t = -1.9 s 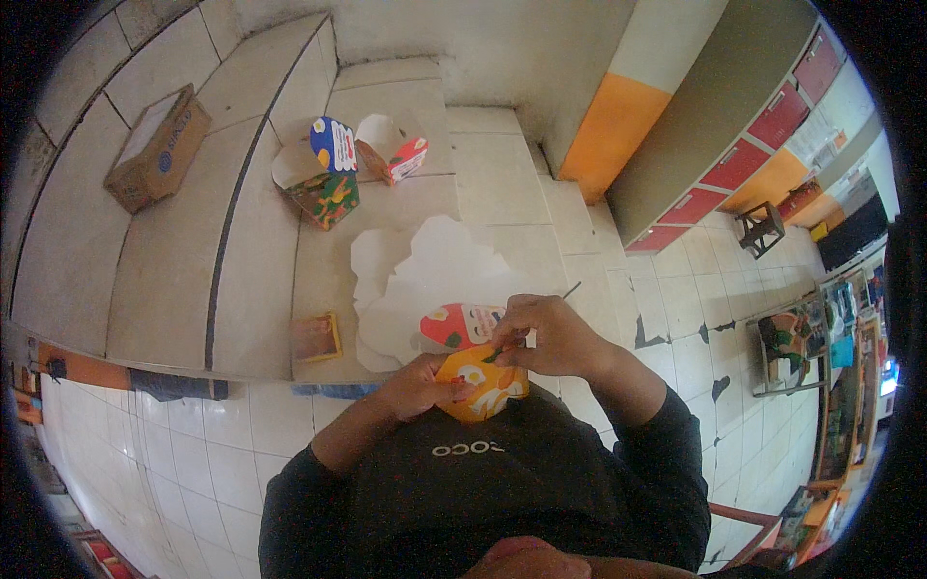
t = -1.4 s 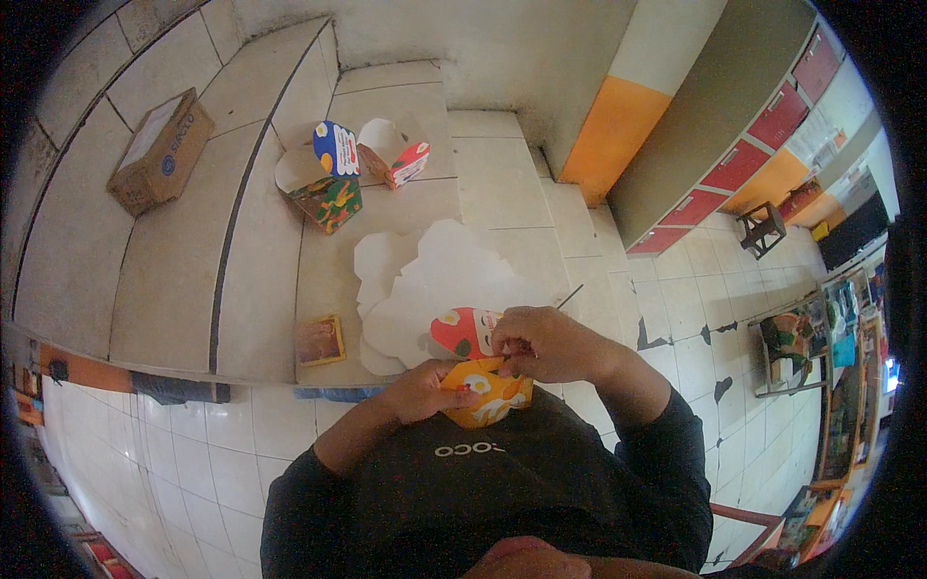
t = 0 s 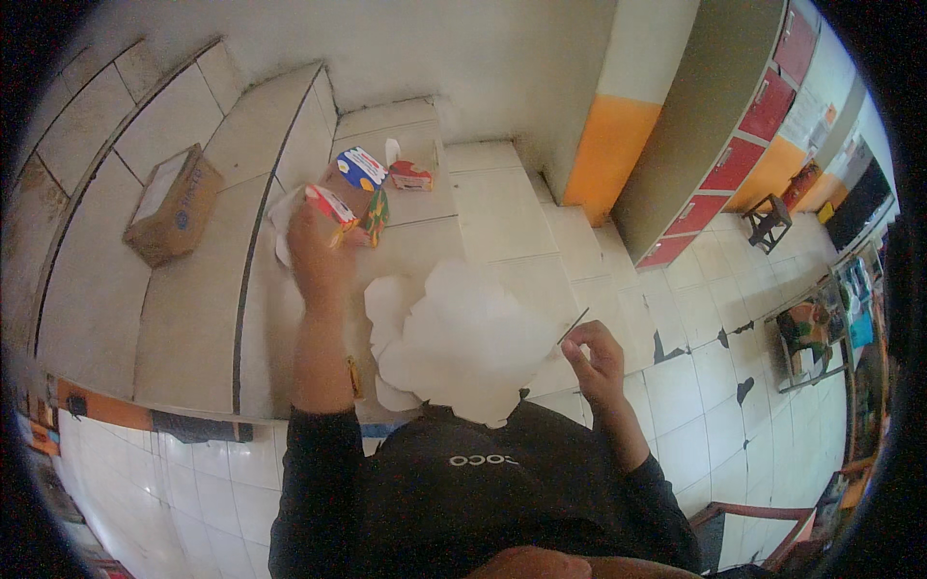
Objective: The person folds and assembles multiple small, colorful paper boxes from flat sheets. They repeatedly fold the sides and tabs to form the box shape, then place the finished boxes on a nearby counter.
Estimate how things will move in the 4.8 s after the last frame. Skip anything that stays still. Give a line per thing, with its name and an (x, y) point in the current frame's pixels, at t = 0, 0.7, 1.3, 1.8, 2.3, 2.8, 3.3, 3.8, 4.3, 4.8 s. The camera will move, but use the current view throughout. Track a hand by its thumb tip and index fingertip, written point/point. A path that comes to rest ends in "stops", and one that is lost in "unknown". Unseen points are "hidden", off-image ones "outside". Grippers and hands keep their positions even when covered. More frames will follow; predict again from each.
colorful printed paper box: (316, 220) (322, 276) stops
colorful printed paper box: (471, 336) (471, 336) (479, 340) (481, 340) (480, 333) (430, 290) (508, 299) (491, 304) (470, 324) (468, 330)
left hand: (361, 244)/(328, 205) (482, 364)/(475, 327) (449, 292)/(427, 269) (451, 292)/(437, 269) (412, 274)/(403, 273) (426, 332)/(417, 292) (469, 353)/(479, 336) (390, 378)/(392, 331) (440, 369)/(451, 352) (456, 366)/(467, 349)
right hand: (565, 344)/(573, 344) (558, 346)/(565, 345) (559, 349)/(566, 347) (552, 350)/(559, 348) (574, 329)/(590, 298) (510, 374)/(499, 351) (477, 365)/(466, 306) (513, 370)/(493, 371) (522, 402)/(513, 387) (518, 385)/(527, 377)

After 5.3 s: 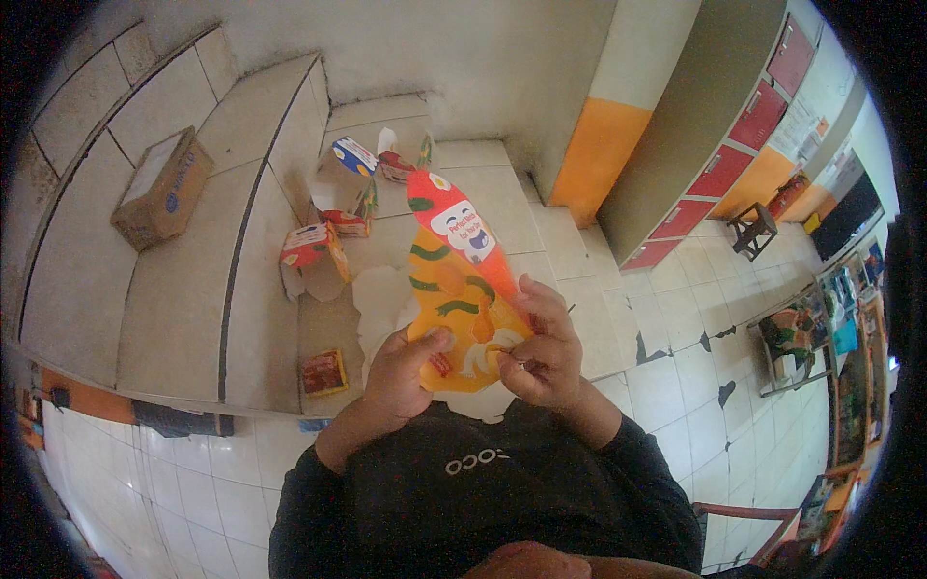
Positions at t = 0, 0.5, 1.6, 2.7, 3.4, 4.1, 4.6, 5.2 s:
colorful printed paper box: (461, 292) (444, 301) (471, 384) (481, 389) (472, 391) (465, 381) (445, 373) (455, 375)
left hand: (445, 338)/(458, 321) (430, 337)/(454, 314) (465, 408)/(475, 398) (475, 423)/(477, 419) (443, 386)/(481, 378) (463, 384)/(484, 370) (358, 337)/(448, 338) (451, 385)/(457, 373)
right hand: (502, 355)/(509, 358) (492, 368)/(495, 341) (495, 399)/(472, 391) (512, 412)/(494, 404) (494, 408)/(477, 387) (473, 381)/(487, 301) (484, 416)/(467, 400) (496, 395)/(514, 392)

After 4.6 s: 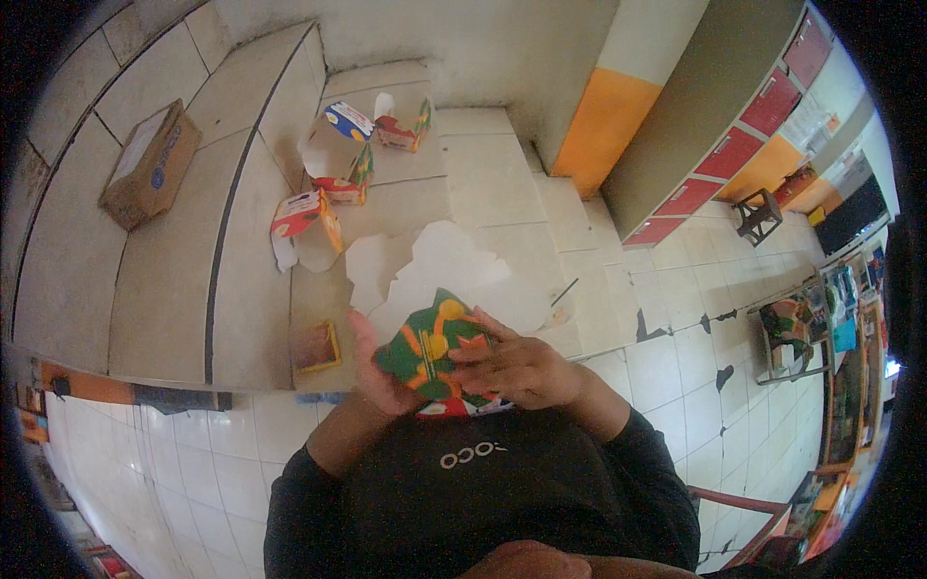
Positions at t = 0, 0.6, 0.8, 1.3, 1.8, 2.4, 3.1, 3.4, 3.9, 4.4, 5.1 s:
colorful printed paper box: (442, 352) (453, 354) (449, 352) (437, 346) (453, 361) (468, 370) (471, 369) (472, 369) (473, 369) (458, 366) (374, 218)
left hand: (350, 312)/(446, 313) (448, 365)/(455, 350) (443, 366)/(455, 353) (440, 384)/(451, 350) (447, 399)/(461, 379) (459, 387)/(464, 368) (458, 392)/(470, 377) (462, 396)/(466, 385) (458, 400)/(469, 391) (462, 409)/(471, 361) (394, 265)/(400, 253)
right hand: (483, 399)/(465, 382) (496, 377)/(515, 373) (492, 381)/(512, 375) (475, 395)/(469, 292) (458, 374)/(443, 327) (516, 386)/(490, 376) (508, 370)/(480, 356) (511, 381)/(483, 372) (516, 398)/(498, 386) (502, 382)/(482, 357) (523, 329)/(531, 307)

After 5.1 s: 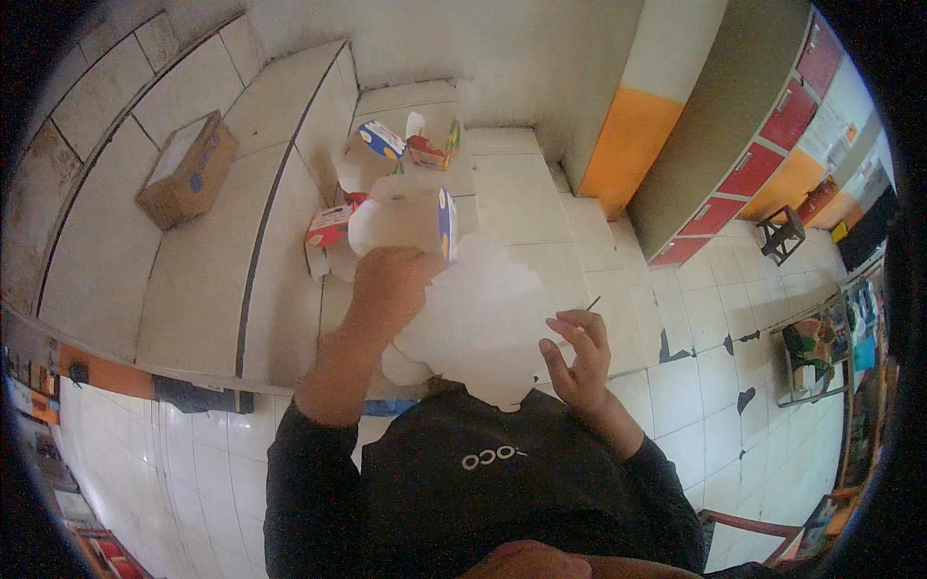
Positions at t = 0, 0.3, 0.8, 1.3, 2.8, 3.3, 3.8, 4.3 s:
colorful printed paper box: (406, 232) (426, 186) (434, 171) stops
colorful printed paper box: (475, 318) (475, 318) (495, 314) (496, 310) (515, 336) (465, 298) (465, 291) (455, 294)
left hand: (423, 278)/(429, 267) (430, 224)/(430, 212) (475, 264)/(464, 236) (449, 253)/(447, 251) (482, 288)/(467, 279) (411, 266)/(473, 271) (463, 320)/(477, 295) (451, 332)/(477, 303)
right hand: (544, 342)/(551, 321) (570, 341)/(579, 325) (568, 338)/(575, 323) (576, 336)/(583, 320) (500, 305)/(492, 285) (506, 381)/(495, 368) (518, 362)/(530, 357) (512, 373)/(514, 357)

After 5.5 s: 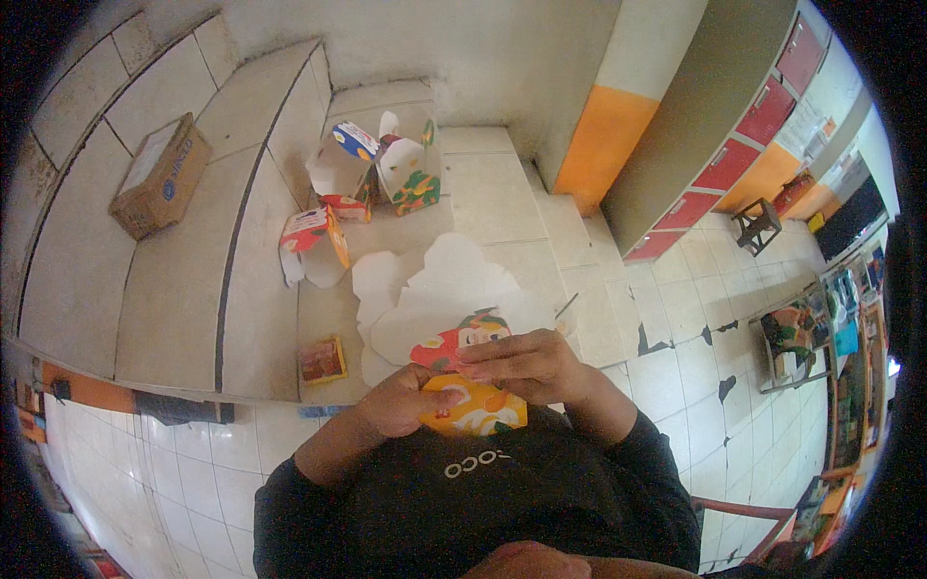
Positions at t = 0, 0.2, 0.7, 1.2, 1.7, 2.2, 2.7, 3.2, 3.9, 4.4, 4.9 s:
colorful printed paper box: (471, 373) (479, 376) (489, 383) (479, 373) (463, 369) (466, 370) (469, 374) (458, 360) (453, 371) (445, 360) (461, 352)
left hand: (462, 399)/(474, 367) (472, 399)/(485, 375) (477, 408)/(482, 398) (465, 398)/(471, 388) (471, 400)/(475, 370) (411, 386)/(468, 323) (462, 399)/(475, 358) (438, 403)/(471, 373) (449, 370)/(457, 363) (445, 389)/(450, 359) (458, 392)/(463, 359)
right hand: (493, 387)/(469, 373) (508, 401)/(488, 403) (520, 404)/(499, 395) (509, 397)/(486, 385) (494, 378)/(485, 360) (472, 374)/(478, 289) (477, 373)/(477, 309) (477, 390)/(462, 360) (501, 398)/(513, 394) (487, 405)/(502, 389) (472, 382)/(469, 309)

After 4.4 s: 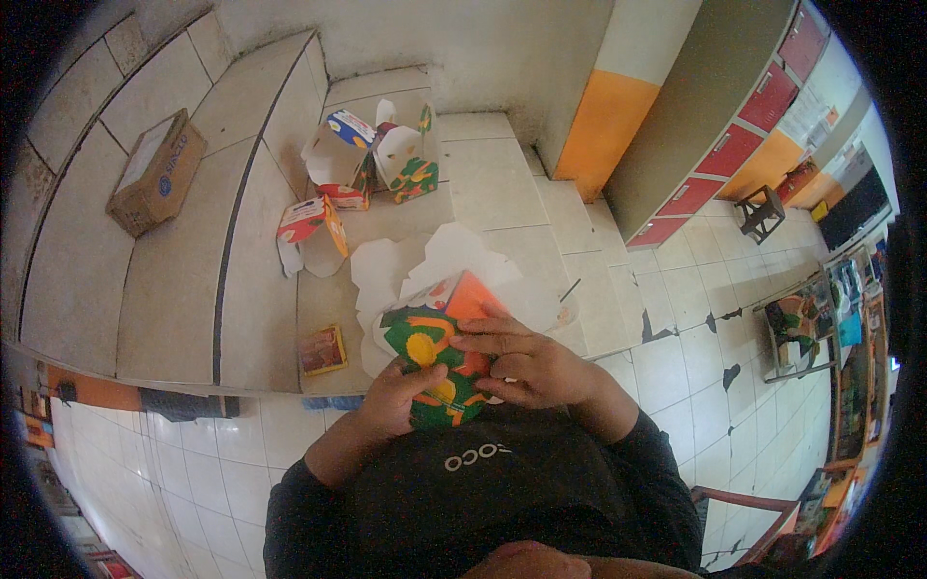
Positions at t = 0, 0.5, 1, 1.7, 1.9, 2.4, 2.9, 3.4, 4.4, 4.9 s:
colorful printed paper box: (443, 347) (459, 340) (473, 365) (477, 365) (475, 363) (466, 315) (268, 147) (303, 192) stops
colorful printed paper box sheet: (455, 256) (455, 256) (455, 256) (455, 256) (455, 256) (455, 256) (455, 256) (468, 306) (446, 300) (447, 326)
left hand: (444, 377)/(449, 347) (457, 381)/(462, 347) (469, 395)/(471, 380) (470, 393)/(472, 379) (474, 390)/(481, 373) (462, 370)/(463, 352) (285, 173)/(277, 164) (463, 394)/(479, 353) (354, 286)/(382, 256) (414, 376)/(435, 323)
right hand: (486, 393)/(501, 377) (471, 370)/(467, 295) (500, 382)/(471, 375) (504, 386)/(469, 368) (504, 372)/(480, 331) (504, 355)/(513, 301) (552, 321)/(558, 299) (559, 317)/(564, 300) (486, 315)/(514, 256) (441, 320)/(467, 230)

